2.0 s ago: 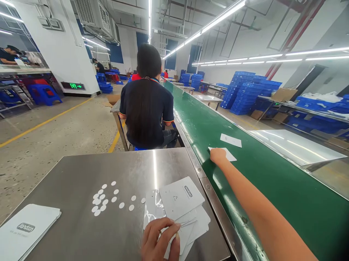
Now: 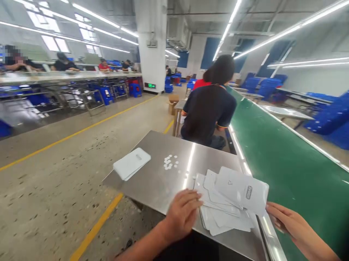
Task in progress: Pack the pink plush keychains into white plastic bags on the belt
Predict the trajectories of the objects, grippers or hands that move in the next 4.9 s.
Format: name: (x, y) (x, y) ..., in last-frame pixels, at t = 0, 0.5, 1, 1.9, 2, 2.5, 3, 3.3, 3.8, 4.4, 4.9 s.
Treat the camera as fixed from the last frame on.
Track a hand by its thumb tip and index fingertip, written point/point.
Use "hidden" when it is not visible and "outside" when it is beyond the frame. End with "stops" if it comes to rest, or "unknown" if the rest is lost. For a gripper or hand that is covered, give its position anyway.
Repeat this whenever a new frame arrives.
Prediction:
white plastic bag: (243, 190) (224, 186) (224, 186) (224, 186) (224, 186) (224, 186) (224, 186) hidden hidden hidden hidden
white plastic bag: (243, 190) (224, 186) (224, 186) (224, 186) (224, 186) (224, 186) (224, 186) hidden hidden hidden hidden
white plastic bag: (132, 162) (133, 159) (132, 160) (190, 250) (191, 243) (194, 251) (201, 235) (220, 197) (216, 195) stops
white plastic bag: hidden hidden hidden (133, 163) (133, 163) (133, 163) (133, 163) (133, 163) (134, 161) (164, 216) (152, 207)
left hand: (193, 210)/(202, 203) (142, 167)/(138, 158) (133, 173)/(136, 162) (193, 244)/(196, 249) (196, 250)/(195, 255) outside/(194, 258) (193, 245)/(196, 218) (149, 170)/(142, 157) (138, 170)/(142, 164) (162, 212)/(167, 211) (151, 200)/(155, 198)
right hand: (264, 203)/(262, 208) (258, 197)/(251, 194) (191, 184)/(185, 180) (208, 232)/(207, 225) (218, 236)/(216, 232) (206, 250)/(200, 248) (220, 241)/(215, 234) (236, 199)/(240, 196) (209, 201)/(213, 190) (178, 191)/(176, 182) (171, 216)/(176, 195)

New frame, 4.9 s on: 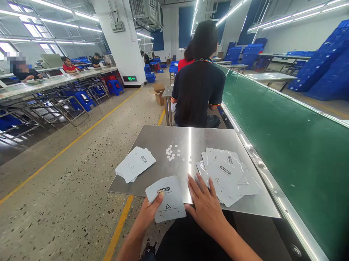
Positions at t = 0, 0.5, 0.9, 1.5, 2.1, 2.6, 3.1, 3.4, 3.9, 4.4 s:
white plastic bag: (166, 199) (188, 205) (207, 218) (224, 176) (221, 171) stops
white plastic bag: (136, 162) (136, 162) (136, 162) (136, 162) (134, 160) (131, 161) (170, 202) (161, 203) (176, 205) (188, 211)
left hand: (164, 193)/(167, 189) (189, 209)/(187, 214) (208, 227)/(204, 224) (152, 168)/(143, 156) (139, 174)/(143, 165) (136, 172)/(140, 163) (171, 209)/(176, 201) (158, 198)/(162, 195) (178, 213)/(176, 208) (193, 221)/(193, 204)
right hand: (186, 202)/(186, 182) (216, 198)/(211, 193) (224, 218)/(215, 210) (239, 165)/(243, 160) (186, 186)/(181, 176) (184, 188)/(180, 178) (178, 192)/(174, 185) (182, 186)/(184, 172) (202, 201)/(198, 198) (200, 217)/(193, 207)

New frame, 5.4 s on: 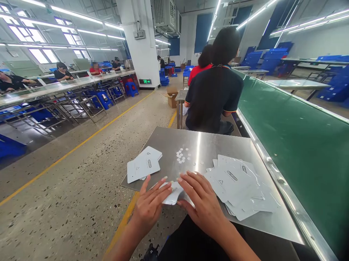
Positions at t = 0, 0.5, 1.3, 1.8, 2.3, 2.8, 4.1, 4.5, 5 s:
white plastic bag: (172, 193) (144, 161) (178, 206) (147, 192) (189, 214) (193, 218) (232, 177) stops
white plastic bag: hidden hidden (142, 166) (142, 166) (142, 166) (142, 166) (174, 217) (167, 207) (166, 196)
small white round disc: (198, 165) (198, 165) (198, 165) (200, 186) (201, 213) hidden hidden hidden hidden
left hand: (162, 197)/(173, 189) (145, 170)/(149, 163) (180, 210)/(183, 208) (150, 198)/(151, 189) (193, 217)/(194, 211) (197, 225)/(199, 209) (179, 236)/(182, 202) (165, 199)/(170, 197) (170, 194)/(169, 193)
right hand: (182, 198)/(177, 181) (193, 188)/(189, 177) (183, 196)/(178, 191) (185, 213)/(184, 194) (210, 213)/(208, 214) (208, 227)/(200, 213) (190, 211)/(188, 217) (193, 173)/(200, 163) (199, 213)/(191, 210)

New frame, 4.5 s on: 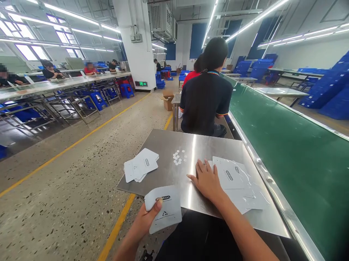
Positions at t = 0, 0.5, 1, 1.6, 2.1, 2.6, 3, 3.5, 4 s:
white plastic bag: (164, 207) (163, 196) (194, 213) (213, 190) (220, 170) stops
white plastic bag: (141, 165) (141, 165) (141, 165) (141, 165) (140, 162) (158, 214) (157, 199) (167, 197) (187, 211)
left hand: (162, 199)/(166, 197) (167, 194)/(166, 193) (194, 223)/(196, 216) (159, 181)/(155, 164) (146, 171)/(149, 164) (168, 222)/(173, 204) (154, 196)/(158, 191) (172, 201)/(172, 199) (190, 214)/(191, 207)
right hand: (189, 173)/(196, 163) (195, 212)/(188, 209) (210, 211)/(203, 206) (228, 176)/(229, 170) (225, 169)/(227, 161) (170, 207)/(166, 210) (179, 174)/(183, 164) (192, 207)/(185, 205) (197, 206)/(193, 206)

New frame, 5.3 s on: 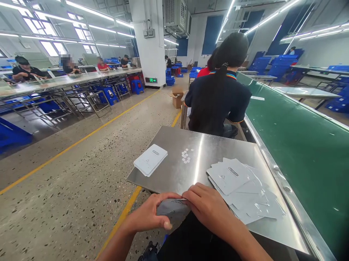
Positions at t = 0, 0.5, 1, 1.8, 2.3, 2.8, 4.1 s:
white plastic bag: (172, 206) (165, 203) (168, 196) (188, 208) (215, 188) (229, 177) (229, 177)
white plastic bag: (151, 159) (151, 159) (151, 159) (151, 159) (150, 155) (161, 169) (173, 191)
left hand: (176, 223)/(181, 197) (163, 192)/(168, 191) (168, 193)/(170, 195) (191, 218)/(192, 213) (158, 163)/(155, 154) (162, 183)/(166, 171) (177, 195)/(176, 192)
right hand: (186, 201)/(184, 203) (180, 175)/(183, 163) (195, 208)/(187, 206) (198, 212)/(193, 205) unknown

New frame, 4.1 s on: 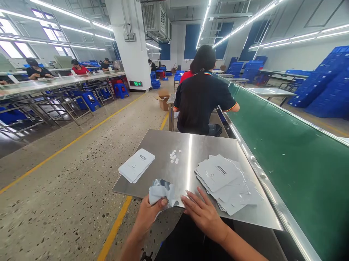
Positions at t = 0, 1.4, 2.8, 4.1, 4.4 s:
white plastic bag: (162, 194) (216, 176) (211, 174) (211, 174) hidden
white plastic bag: (136, 165) (137, 162) (150, 205) (182, 207) (221, 167)
left hand: (166, 198)/(166, 196) (147, 168)/(145, 161) (145, 199)/(150, 194) (186, 216)/(190, 206) (153, 171)/(148, 158)
right hand: (190, 209)/(181, 205) (229, 164)/(235, 158) (172, 180)/(174, 166) (195, 211)/(190, 205) (225, 169)/(229, 165)

